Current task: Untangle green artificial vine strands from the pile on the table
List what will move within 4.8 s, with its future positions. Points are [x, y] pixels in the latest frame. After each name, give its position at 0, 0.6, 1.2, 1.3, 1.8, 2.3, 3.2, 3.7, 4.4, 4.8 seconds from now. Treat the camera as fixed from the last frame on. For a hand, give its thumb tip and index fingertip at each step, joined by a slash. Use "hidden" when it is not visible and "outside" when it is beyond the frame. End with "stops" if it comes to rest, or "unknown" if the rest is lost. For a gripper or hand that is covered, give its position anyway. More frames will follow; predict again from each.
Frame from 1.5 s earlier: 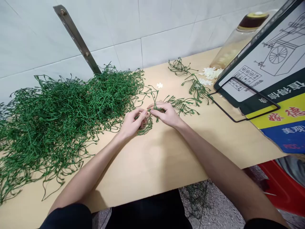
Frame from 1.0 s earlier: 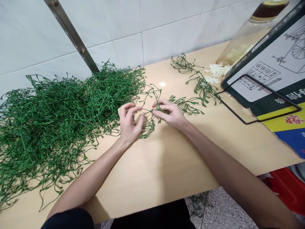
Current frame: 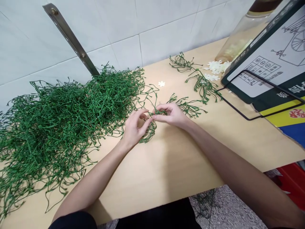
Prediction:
small tangled bunch of green vine strands: [152, 120] [153, 122] [153, 122] [154, 122] [155, 122] [153, 122] [153, 127] [152, 125] [152, 123] [154, 120]
left hand: [151, 120]/[148, 112] [149, 119]/[146, 118] [148, 120]/[148, 116] [147, 120]/[148, 115] [145, 121]/[152, 114] [149, 118]/[148, 117] [149, 118]/[147, 126] [148, 117]/[147, 125] [134, 118]/[129, 99] [133, 119]/[144, 106]
right hand: [151, 118]/[154, 118] [150, 120]/[154, 121] [151, 117]/[153, 119] [151, 116]/[154, 119] [151, 119]/[155, 114] [151, 117]/[150, 118] [152, 120]/[161, 122] [150, 119]/[165, 121] [149, 120]/[152, 122] [152, 117]/[151, 116]

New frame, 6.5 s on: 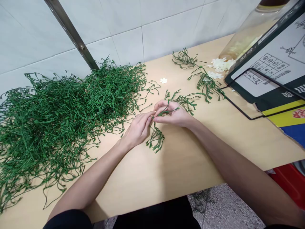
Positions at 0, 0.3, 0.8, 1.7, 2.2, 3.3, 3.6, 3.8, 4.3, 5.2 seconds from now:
small tangled bunch of green vine strands: [158, 122] [158, 122] [166, 122] [155, 123] [157, 122] [156, 113] [154, 116] [155, 117] [159, 118] [161, 120]
left hand: [151, 119]/[157, 114] [150, 118]/[152, 120] [153, 120]/[151, 122] [150, 118]/[148, 126] [146, 118]/[149, 125] [150, 118]/[152, 114] [150, 118]/[150, 115] [151, 119]/[151, 118] [151, 119]/[152, 119] [155, 122]/[153, 123]
right hand: [154, 121]/[155, 112] [154, 120]/[156, 114] [156, 118]/[155, 120] [153, 116]/[170, 116] [155, 115]/[167, 118] [153, 113]/[154, 113] [150, 123]/[147, 117] [151, 124]/[150, 118] [152, 123]/[155, 119] [155, 123]/[159, 121]

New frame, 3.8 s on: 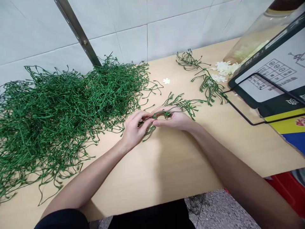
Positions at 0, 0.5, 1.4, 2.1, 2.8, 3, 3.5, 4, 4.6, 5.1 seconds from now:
small tangled bunch of green vine strands: [156, 118] [161, 119] [163, 121] [164, 121] [168, 117] [169, 115] [169, 112] [166, 116] [162, 116] [161, 117]
left hand: [153, 119]/[152, 118] [152, 119]/[153, 119] [156, 122]/[154, 123] [155, 121]/[154, 124] [151, 118]/[151, 122] [151, 118]/[152, 122] [145, 115]/[148, 108] [158, 125]/[162, 122] [154, 120]/[151, 119] [154, 119]/[154, 118]
right hand: [152, 124]/[152, 119] [153, 123]/[156, 119] [157, 124]/[161, 122] [156, 124]/[160, 122] [155, 119]/[173, 120] [154, 113]/[174, 117] [157, 109]/[159, 114] [153, 113]/[159, 120] [155, 117]/[155, 118] [156, 119]/[159, 122]

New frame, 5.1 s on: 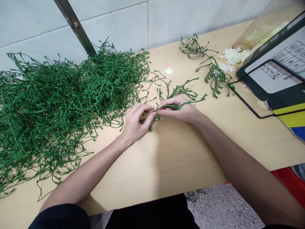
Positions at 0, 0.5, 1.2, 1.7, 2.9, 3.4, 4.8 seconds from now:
left hand: [155, 113]/[154, 111] [153, 112]/[152, 113] [154, 113]/[154, 114] [153, 111]/[154, 112] [144, 106]/[147, 105] [154, 112]/[152, 107] [155, 113]/[155, 118]
right hand: [156, 113]/[160, 115] [157, 113]/[157, 114] [159, 115]/[157, 117] [157, 114]/[163, 118] [160, 103]/[172, 109] [157, 104]/[163, 112] [155, 116]/[161, 114]

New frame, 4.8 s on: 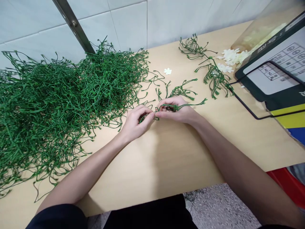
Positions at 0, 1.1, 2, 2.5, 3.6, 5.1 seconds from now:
small tangled bunch of green vine strands: [162, 110] [161, 110] [161, 110] [165, 111] [168, 107] [163, 112]
left hand: [154, 114]/[153, 118] [153, 113]/[152, 114] [151, 112]/[153, 115] [151, 112]/[153, 115] [149, 113]/[154, 105] [152, 110]/[147, 121]
right hand: [153, 117]/[160, 115] [151, 116]/[155, 113] [154, 115]/[156, 112] [156, 112]/[167, 116] [155, 106]/[162, 114] [155, 115]/[162, 117]

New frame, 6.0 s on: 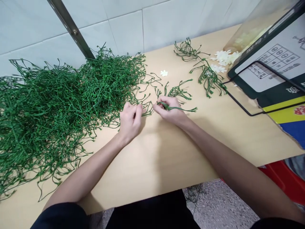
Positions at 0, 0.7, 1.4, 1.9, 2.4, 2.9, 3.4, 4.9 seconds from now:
small tangled bunch of green vine strands: [160, 107] [160, 105] [159, 108] [159, 108] [159, 108] [162, 109] [162, 111] [172, 101]
left hand: [142, 107]/[139, 122] [152, 116]/[153, 105] [151, 113]/[147, 109] [150, 113]/[150, 111] [148, 110]/[148, 110] [151, 113]/[150, 108] [150, 114]/[151, 106] [138, 104]/[140, 103]
right hand: [153, 107]/[160, 110] [153, 105]/[155, 107] [150, 110]/[151, 111] [150, 109]/[152, 109] [150, 113]/[154, 110] [154, 113]/[157, 111] [153, 114]/[158, 112] [157, 103]/[160, 103]

